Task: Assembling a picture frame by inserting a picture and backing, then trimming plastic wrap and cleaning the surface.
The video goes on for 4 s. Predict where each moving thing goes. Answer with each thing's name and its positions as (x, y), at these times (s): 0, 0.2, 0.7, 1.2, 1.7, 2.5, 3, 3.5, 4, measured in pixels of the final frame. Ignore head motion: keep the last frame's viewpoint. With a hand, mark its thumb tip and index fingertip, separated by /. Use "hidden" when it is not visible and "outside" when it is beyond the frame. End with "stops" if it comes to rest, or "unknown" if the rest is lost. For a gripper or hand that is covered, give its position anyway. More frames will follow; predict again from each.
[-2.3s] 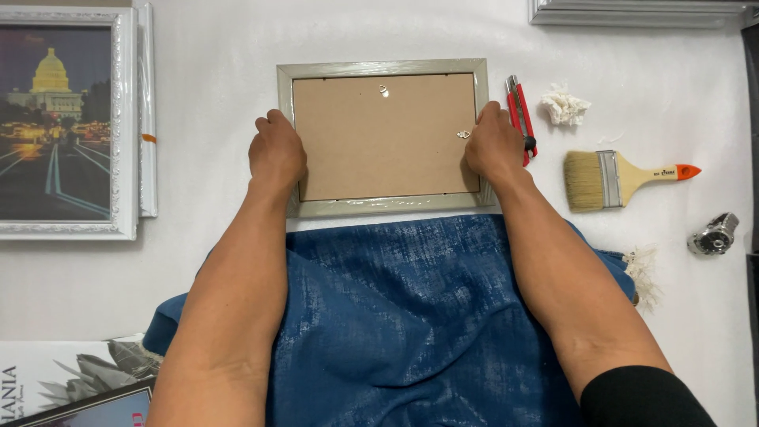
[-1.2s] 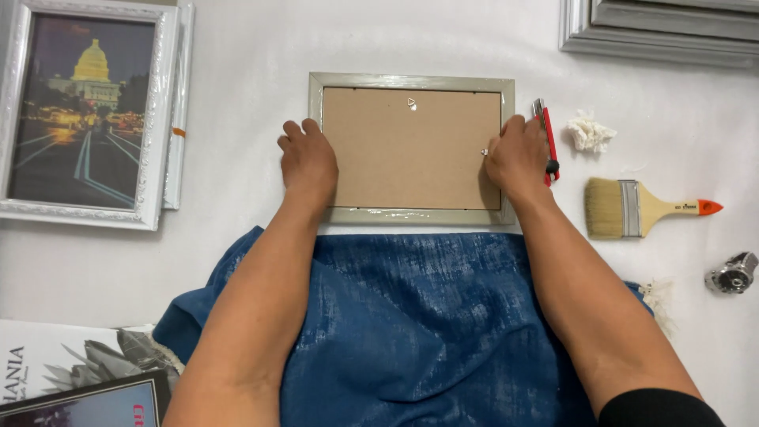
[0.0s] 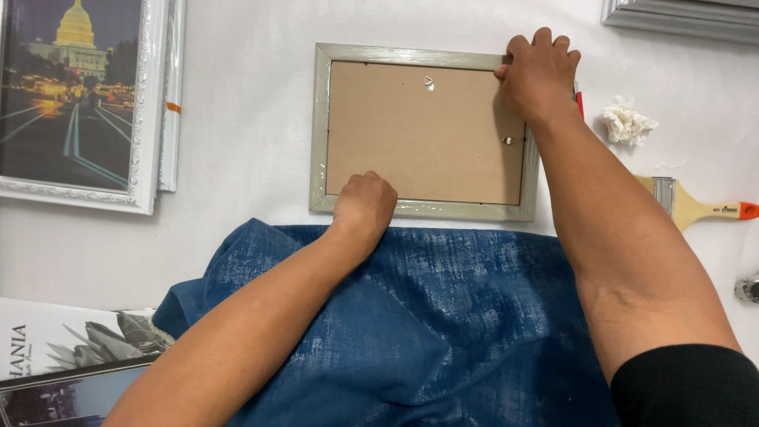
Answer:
grey-beige picture frame: (427, 133) (433, 134) (443, 135) (445, 129) (448, 154) (478, 255) stops
brown backing board: (426, 133) (426, 133) (426, 133) (426, 133) (435, 135) (455, 123) (463, 101) (504, 140) (561, 271)
left hand: (373, 197)/(368, 201) (367, 193)/(363, 198) (374, 58)/(372, 49) (377, 58)/(372, 44) (365, 169)/(366, 119) (368, 142)/(351, 101) (360, 90)/(357, 81) (396, 143)/(394, 86) (493, 266)/(504, 239)
right hand: (504, 64)/(515, 61) (510, 76)/(518, 64) (480, 218)/(487, 199) (479, 218)/(489, 199) (517, 151)/(530, 149) (573, 123)/(581, 106) (608, 126)/(618, 102) (673, 222)/(690, 181) (722, 411)/(724, 365)

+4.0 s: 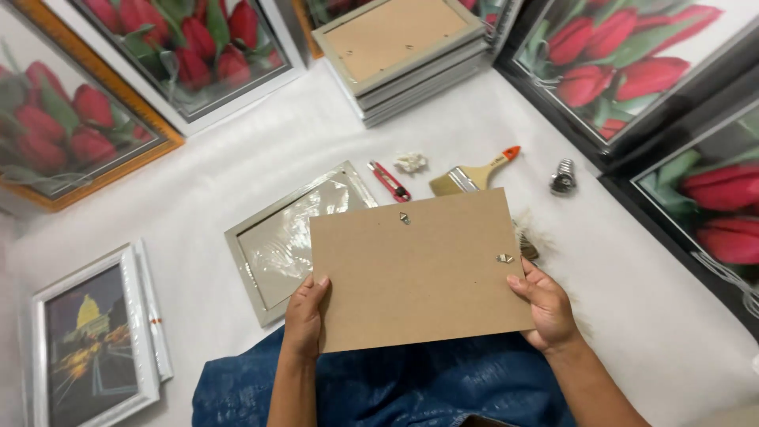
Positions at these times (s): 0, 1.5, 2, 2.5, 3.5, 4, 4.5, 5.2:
grey-beige picture frame: (291, 243) (291, 243) (291, 243) (291, 243) (288, 236) (291, 236) (297, 245) (273, 217)
brown backing board: (420, 272) (736, 397) (723, 377) (402, 239) stops
grey-beige card sheet: (291, 240) (291, 240) (291, 240) (291, 240) (325, 249) (324, 249) (322, 256) (293, 223)
clear plastic wrap: (291, 237) (291, 237) (291, 237) (291, 237) (335, 250) (337, 252) (340, 260) (318, 229)
left hand: (324, 281)/(333, 266) (611, 326)/(619, 306) (615, 319)/(616, 308) (509, 224)/(505, 230) (257, 269)/(232, 266) (289, 247)/(256, 221) (298, 235)/(281, 213) (293, 258)/(299, 272)
right hand: (513, 282)/(498, 256) outside outside (592, 260)/(596, 245) (358, 224)/(372, 204) (330, 233)/(340, 217) (305, 278)/(301, 286) (257, 188)/(272, 183)

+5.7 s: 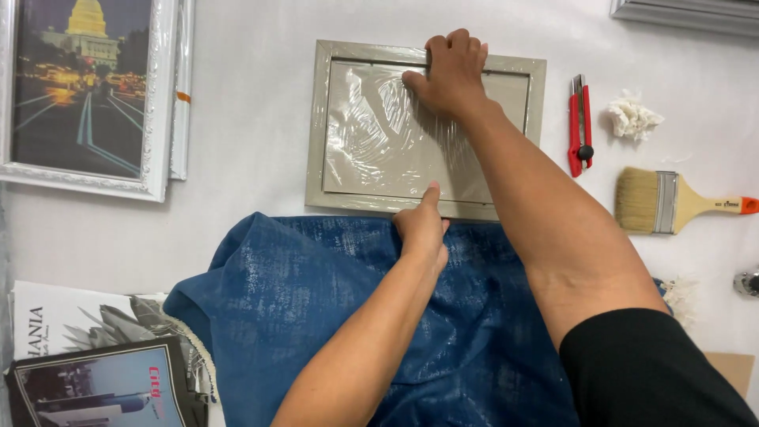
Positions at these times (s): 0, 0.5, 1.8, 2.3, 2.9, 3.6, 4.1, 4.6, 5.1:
clear plastic wrap: (409, 133) (428, 130) (429, 134) (433, 131) (432, 133) (431, 133) (444, 29) outside outside
left hand: (432, 185)/(424, 206) (349, 140)/(316, 124) (339, 172)/(327, 157) (350, 166)/(330, 147) (349, 177)/(334, 166) (351, 172)/(346, 177) outside/(372, 6) outside (368, 160)/(343, 87)
right hand: (408, 75)/(432, 46) (521, 153)/(544, 144) (478, 167)/(527, 127) (425, 200)/(423, 201) (496, 162)/(483, 155) (539, 157)/(531, 169) outside/(551, 4) outside (498, 178)/(527, 106)

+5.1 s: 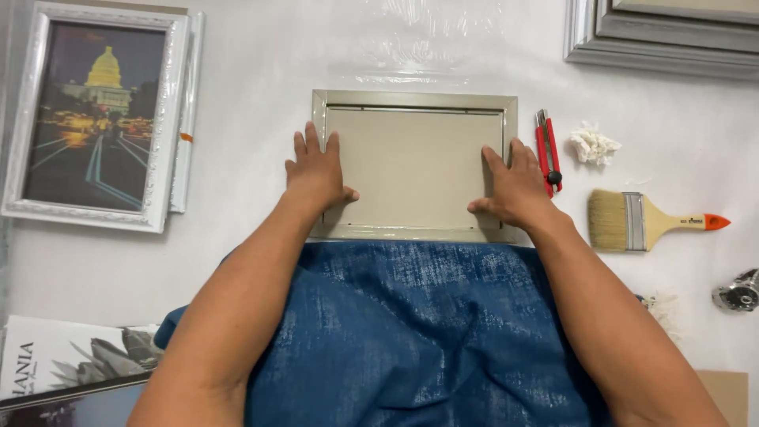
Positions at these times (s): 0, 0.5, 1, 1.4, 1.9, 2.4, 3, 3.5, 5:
grey-beige card sheet: (413, 168) (413, 171) (413, 176) (408, 174) (412, 172) (414, 167) (416, 167) (393, 151) (501, 167)
left hand: (357, 196)/(335, 137) (352, 199)/(323, 148) (355, 201)/(331, 139) (348, 197)/(322, 139) (349, 178)/(325, 139) (339, 160)/(326, 144) (347, 150)/(333, 132) (327, 131)/(330, 116) (393, 155)/(390, 153)
right hand: (471, 208)/(489, 148) (466, 213)/(491, 154) (469, 217)/(496, 159) (466, 215)/(495, 160) (467, 205)/(499, 157) (466, 201)/(498, 152) (470, 187)/(501, 148) (496, 161)/(504, 151) (612, 227)/(613, 211)

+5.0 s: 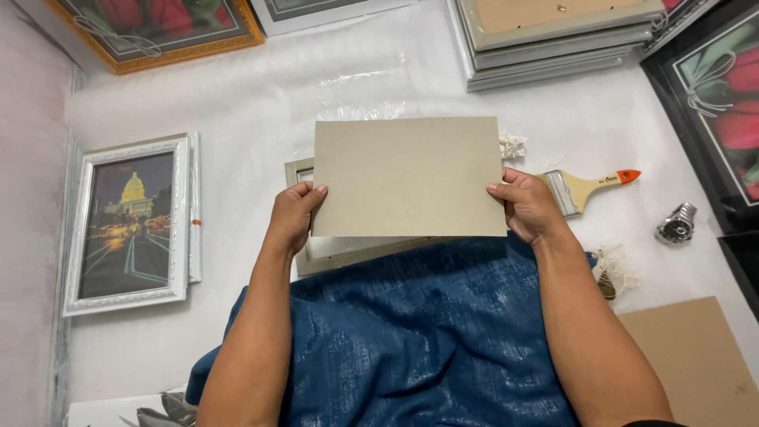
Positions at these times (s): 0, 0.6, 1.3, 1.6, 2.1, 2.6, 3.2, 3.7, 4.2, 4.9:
grey-beige picture frame: (356, 246) (356, 246) (356, 246) (356, 246) (356, 246) (356, 246) (356, 246) (356, 246) (356, 246) (355, 222)
grey-beige card sheet: (408, 177) (509, 214) (627, 277) (660, 325) outside outside outside stops
left hand: (323, 188)/(324, 189) (428, 200)/(425, 194) (573, 230)/(566, 224) (627, 277)/(626, 261) (703, 381)/(719, 377) (711, 402)/(718, 390) (738, 397)/(724, 367) (643, 293)/(621, 259) (426, 220)/(416, 195) (286, 239)/(274, 210)
right hand: (491, 187)/(490, 178) (612, 256)/(609, 243) (726, 363)/(722, 349) (750, 425)/(746, 403) outside outside outside (729, 365)/(742, 335) (512, 234)/(516, 200) (417, 215)/(423, 190)

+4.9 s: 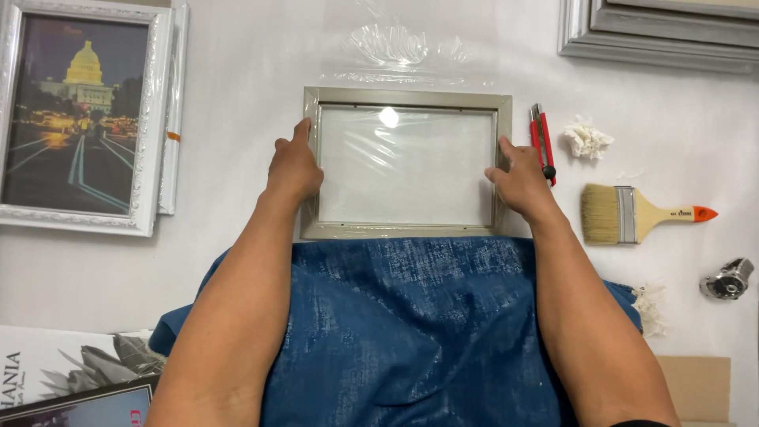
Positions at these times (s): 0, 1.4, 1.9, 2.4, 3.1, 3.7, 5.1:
grey-beige picture frame: (406, 164) (427, 180) (427, 180) (410, 175) (409, 152) (432, 159) (421, 170)
wide paintbrush with orange tip: (640, 215) (615, 159) (459, 152) (546, 136) (392, 101) (440, 142) (421, 199)
left hand: (316, 170)/(304, 124) (614, 190)/(604, 149) (411, 150)/(405, 133) (330, 149)/(324, 140) (317, 181)/(313, 180) (335, 191)/(318, 185) (323, 198)/(317, 195)
right hand: (488, 175)/(502, 142) (649, 180)/(656, 172) (456, 162)/(464, 146) (511, 132)/(532, 110) (352, 111)/(358, 79) (409, 145)/(425, 121) (387, 202)/(406, 175)

